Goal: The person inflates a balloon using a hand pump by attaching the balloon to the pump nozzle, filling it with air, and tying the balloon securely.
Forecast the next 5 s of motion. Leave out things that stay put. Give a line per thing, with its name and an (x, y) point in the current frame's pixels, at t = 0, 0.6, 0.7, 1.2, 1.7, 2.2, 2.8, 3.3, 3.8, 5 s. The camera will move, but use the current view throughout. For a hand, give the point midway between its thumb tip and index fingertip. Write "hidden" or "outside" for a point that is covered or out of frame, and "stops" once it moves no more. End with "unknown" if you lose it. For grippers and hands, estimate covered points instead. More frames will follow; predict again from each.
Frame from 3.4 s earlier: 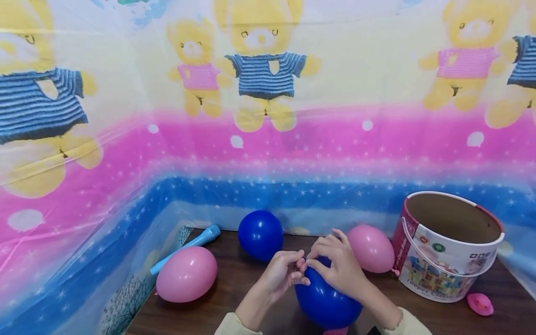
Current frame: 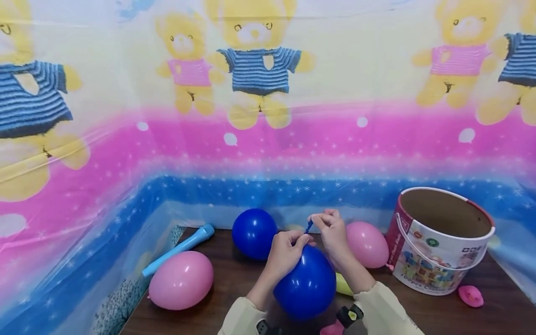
blue balloon: (305, 284) (286, 277) (277, 274) (261, 272) (299, 265) stops
yellow-green hand pump: (343, 284) (343, 284) (343, 284) (329, 280) (332, 277) (335, 275) (341, 263) (350, 257) (365, 266) (327, 260)
pink balloon: (332, 329) (332, 329) (332, 329) (332, 329) (332, 329) (341, 320) (336, 311) (317, 266) (286, 256) (260, 219)
left hand: (305, 234) (277, 233) (268, 231) (263, 238) (322, 281) (333, 305) (331, 297) (314, 259) (283, 240) (272, 208)
right hand: (306, 212) (303, 235) (310, 241) (324, 270) (327, 274) (330, 269) (337, 259) (348, 251) (362, 257) (323, 250)

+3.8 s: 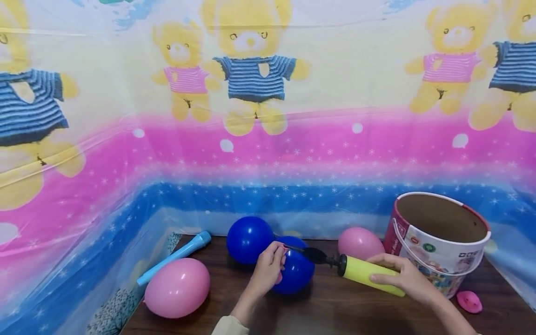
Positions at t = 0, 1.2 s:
yellow-green hand pump: (360, 271) (322, 265)
pink balloon: (281, 262) (255, 224)
left hand: (280, 246) (268, 213)
right hand: (359, 263) (320, 256)

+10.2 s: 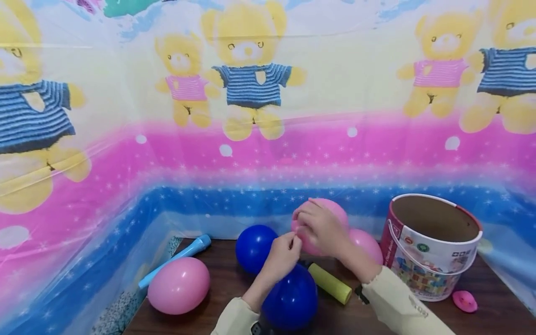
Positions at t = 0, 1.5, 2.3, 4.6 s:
pink balloon: (322, 224) (313, 267) (330, 287) (293, 199)
left hand: (290, 241) (286, 250) (289, 250) (291, 226)
right hand: (292, 223) (290, 244) (294, 253) (317, 203)

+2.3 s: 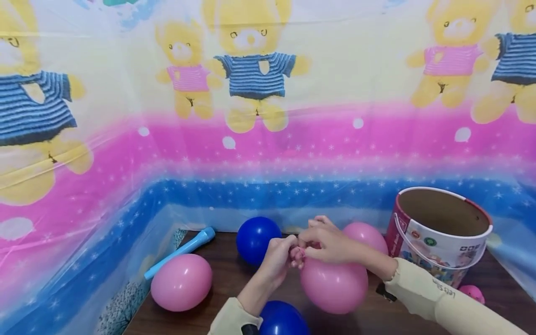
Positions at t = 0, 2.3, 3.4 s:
pink balloon: (334, 281) (297, 193) (294, 242)
left hand: (292, 244) (295, 220) (300, 211)
right hand: (298, 247) (321, 197) (347, 179)

